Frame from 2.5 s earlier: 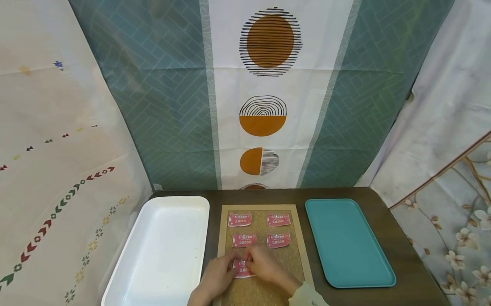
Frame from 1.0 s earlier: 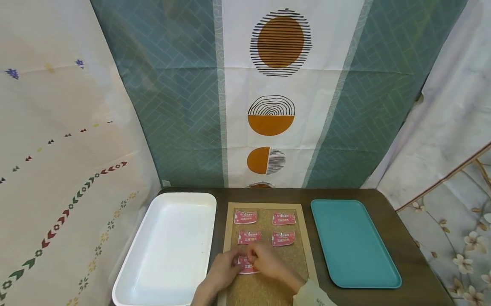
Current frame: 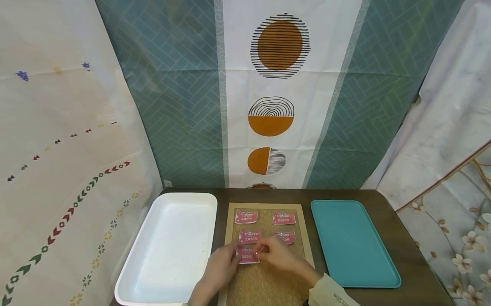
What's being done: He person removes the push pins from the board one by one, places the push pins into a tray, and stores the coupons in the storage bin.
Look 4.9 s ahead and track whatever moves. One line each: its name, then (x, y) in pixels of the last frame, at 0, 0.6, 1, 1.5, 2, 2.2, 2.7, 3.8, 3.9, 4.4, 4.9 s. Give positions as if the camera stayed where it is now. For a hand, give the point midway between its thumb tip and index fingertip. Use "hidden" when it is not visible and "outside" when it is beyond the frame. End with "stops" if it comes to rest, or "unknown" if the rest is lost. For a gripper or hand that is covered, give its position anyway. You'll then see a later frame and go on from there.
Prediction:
pink coupon: (248, 255) (235, 247) (228, 244) (217, 241) (207, 243) (202, 242) (194, 245) (194, 255) (194, 255) (192, 260) (192, 260)
small metal push pin: (256, 252) (267, 248) (273, 246) (283, 243) (293, 245) (297, 246) (306, 244) (327, 249) stops
left hand: (240, 252) (227, 243) (218, 243) (206, 241) (194, 245) (189, 244) (181, 247) (182, 256) (182, 256) (183, 254) (195, 242)
right hand: (253, 255) (265, 249) (271, 248) (280, 245) (290, 247) (294, 247) (304, 246) (324, 252) (325, 253) (325, 255) (323, 251)

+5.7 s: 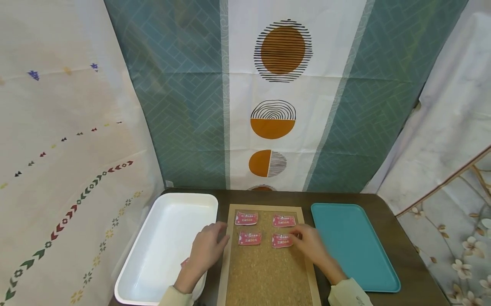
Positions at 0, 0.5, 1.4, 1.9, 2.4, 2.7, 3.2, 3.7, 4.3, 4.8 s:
left hand: (225, 233) (236, 233) (242, 233) (241, 236) stops
right hand: (287, 235) (270, 233) (255, 234) (248, 234) stops

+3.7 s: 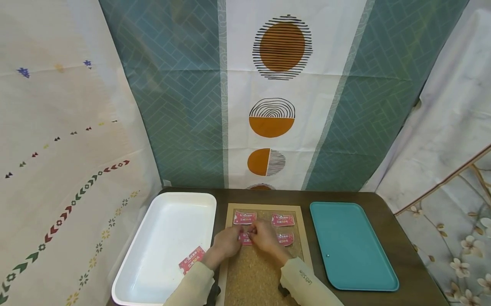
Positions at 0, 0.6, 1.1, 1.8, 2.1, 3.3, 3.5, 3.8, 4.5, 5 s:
pink coupon: (246, 238) (246, 238) (246, 238) (246, 237) (246, 238) (245, 236) (245, 235) (245, 233) (231, 224) (221, 222)
small metal push pin: (249, 233) (249, 234) (249, 233) (249, 232) (248, 233) (250, 232) (252, 233) (256, 232) (263, 231) (270, 229)
left hand: (240, 238) (240, 239) (240, 238) (240, 238) (240, 237) (237, 233) (235, 231) (235, 228) (221, 221) (210, 220)
right hand: (247, 234) (247, 235) (247, 236) (247, 234) (246, 235) (247, 234) (249, 234) (253, 233) (262, 232) (269, 231)

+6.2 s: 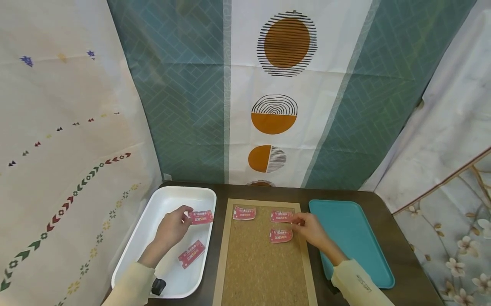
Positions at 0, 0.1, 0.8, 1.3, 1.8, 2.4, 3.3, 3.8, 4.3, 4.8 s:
pink coupon: (200, 218) (197, 219) (190, 236) (190, 243) stops
small metal push pin: (291, 222) (293, 222) (309, 225) (317, 233) (322, 239) (323, 243) hidden hidden hidden hidden
left hand: (189, 217) (186, 218) (179, 234) (178, 241) (182, 231) (198, 215) (220, 211) (224, 210) (227, 211) (231, 210)
right hand: (288, 225) (290, 225) (307, 227) (315, 234) (321, 241) (321, 244) (303, 227) (292, 221) (284, 219) (277, 218)

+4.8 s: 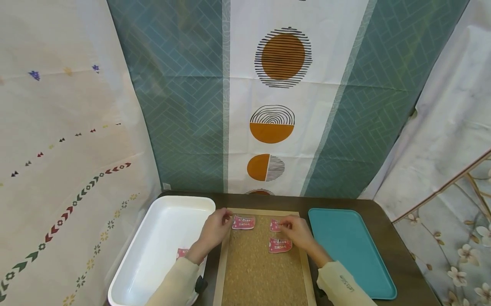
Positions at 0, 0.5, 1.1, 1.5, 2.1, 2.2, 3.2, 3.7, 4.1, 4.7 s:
right hand: (276, 227) (270, 223) (261, 221) (254, 219) (248, 219) (247, 219) (241, 220) stops

